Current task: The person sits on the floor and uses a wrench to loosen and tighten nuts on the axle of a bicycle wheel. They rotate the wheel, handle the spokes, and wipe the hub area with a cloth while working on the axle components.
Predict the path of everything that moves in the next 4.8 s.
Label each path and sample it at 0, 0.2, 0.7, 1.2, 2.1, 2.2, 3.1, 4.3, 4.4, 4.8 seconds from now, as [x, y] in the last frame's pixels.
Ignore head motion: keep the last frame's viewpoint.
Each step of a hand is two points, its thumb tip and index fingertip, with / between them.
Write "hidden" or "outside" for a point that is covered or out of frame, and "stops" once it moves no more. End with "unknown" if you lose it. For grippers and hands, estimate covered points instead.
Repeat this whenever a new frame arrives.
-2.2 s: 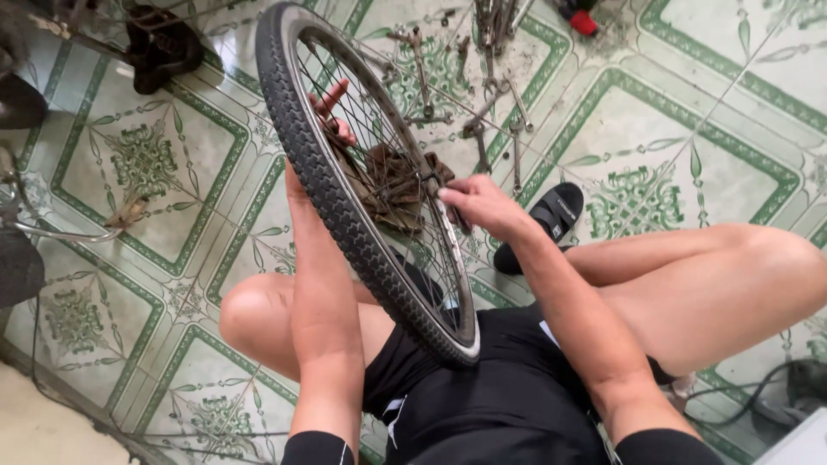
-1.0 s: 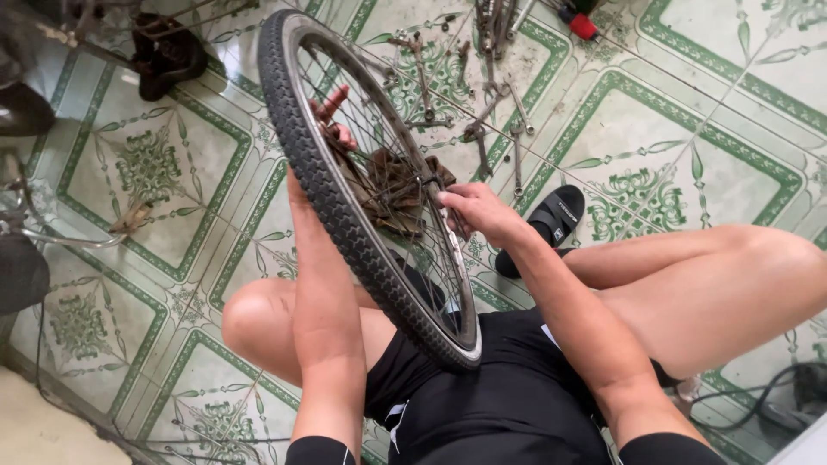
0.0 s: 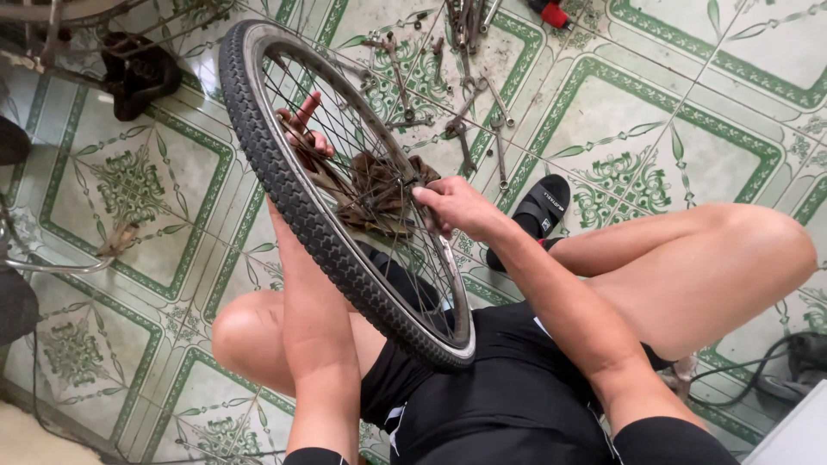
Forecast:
bicycle wheel with black tire: [349, 194] [350, 196] [346, 198] [347, 194] [349, 194] [349, 195] [348, 193] [361, 207] stops
small dark wrench: [430, 217] [435, 222] [436, 222] [440, 217] [435, 168] [434, 157] [418, 152] [434, 203] stops
left hand: [292, 143]/[285, 108] [294, 142]/[287, 110] [280, 161]/[282, 115] [287, 140]/[282, 110] [290, 147]/[284, 109] [286, 153]/[284, 111] [290, 137]/[291, 108] [291, 140]/[294, 115] [289, 134]/[297, 116] [286, 134]/[297, 115]
right hand: [417, 191]/[422, 211] [421, 199]/[420, 197] [422, 203]/[422, 207] [424, 199]/[427, 207] [445, 170]/[435, 159] [442, 159]/[431, 147] [428, 156]/[410, 148] [433, 209]/[443, 210] [431, 208]/[439, 206] [427, 207]/[436, 210]

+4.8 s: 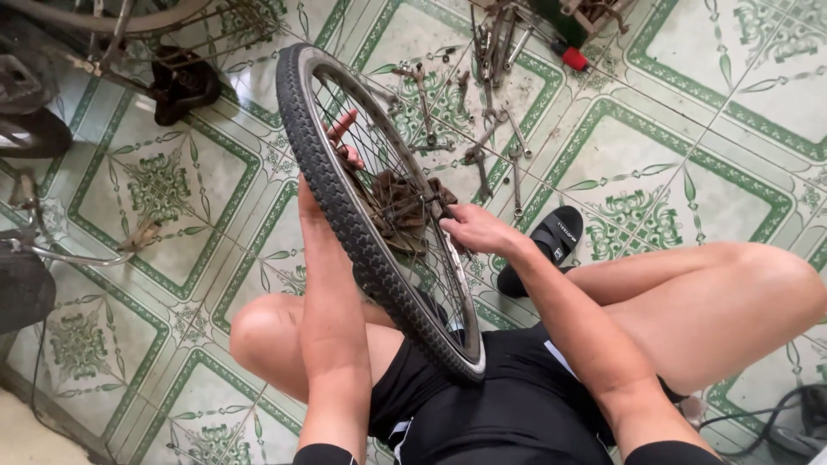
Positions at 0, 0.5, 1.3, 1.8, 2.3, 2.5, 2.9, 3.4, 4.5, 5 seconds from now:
small dark wrench: [451, 218] [448, 216] [457, 230] [461, 234] [455, 226] [455, 231] stops
right hand: [443, 221]/[450, 224] [444, 219]/[451, 222] [451, 216]/[447, 220] [449, 217]/[443, 217] [446, 216]/[443, 202] [446, 216]/[446, 217] [449, 220]/[448, 209] [445, 218]/[442, 214] stops

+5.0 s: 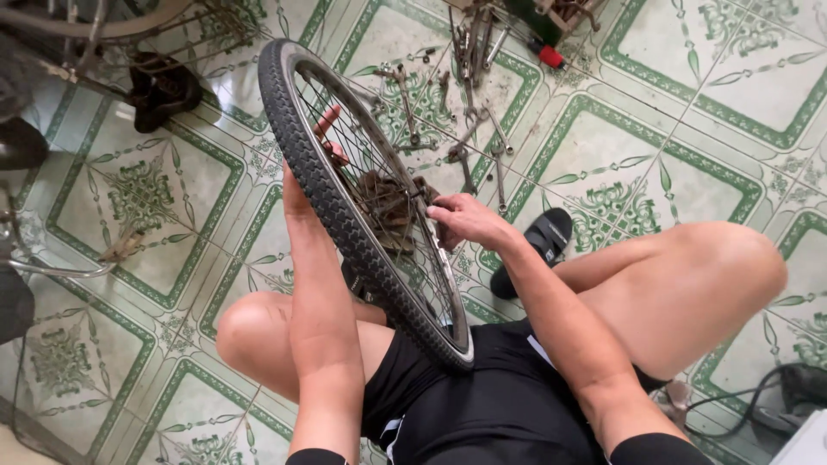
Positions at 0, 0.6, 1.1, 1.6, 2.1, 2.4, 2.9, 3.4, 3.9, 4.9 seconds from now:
left hand: [306, 136]/[318, 116] [307, 147]/[307, 120] [309, 146]/[307, 119] [305, 159]/[307, 119] [301, 163]/[308, 124] [305, 149]/[307, 121] [300, 159]/[306, 123] [310, 150]/[307, 120] stops

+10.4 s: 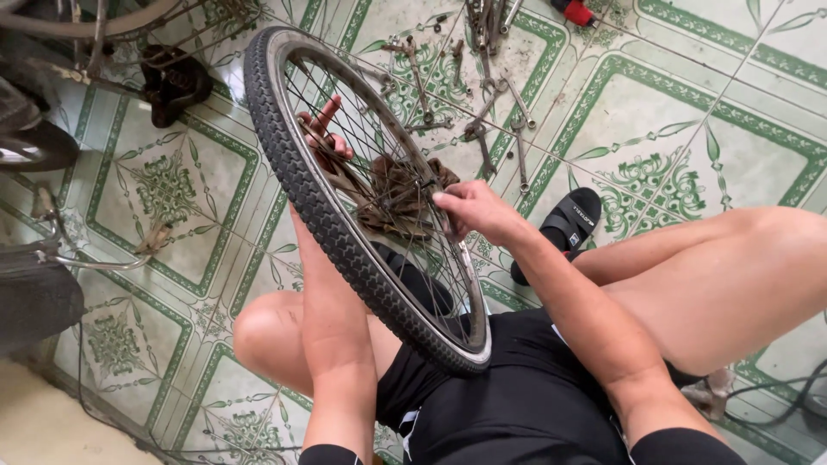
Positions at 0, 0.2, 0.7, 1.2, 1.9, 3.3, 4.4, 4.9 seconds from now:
right hand: [436, 196]/[438, 211] [439, 204]/[440, 206] [439, 194]/[436, 206] [442, 200]/[444, 192] [438, 193]/[439, 206] [441, 191]/[446, 212] [440, 199]/[444, 197] [442, 193]/[440, 209]

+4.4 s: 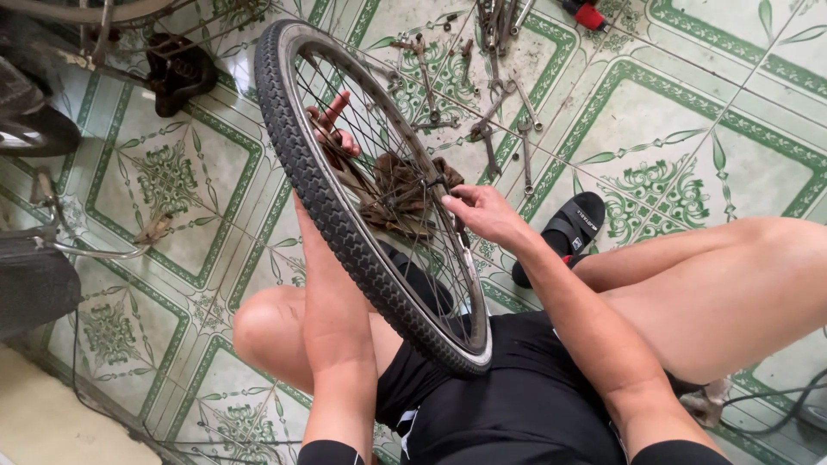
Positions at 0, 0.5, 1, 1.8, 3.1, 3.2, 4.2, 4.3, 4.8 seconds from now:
small dark wrench: [457, 217] [462, 217] [457, 211] [460, 214] [465, 221] [466, 225] [447, 177] stops
right hand: [443, 197]/[447, 195] [446, 191]/[443, 207] [448, 197]/[447, 188] [441, 189]/[440, 200] [448, 202]/[448, 207] [452, 205]/[453, 210] [458, 178]/[440, 159] stops

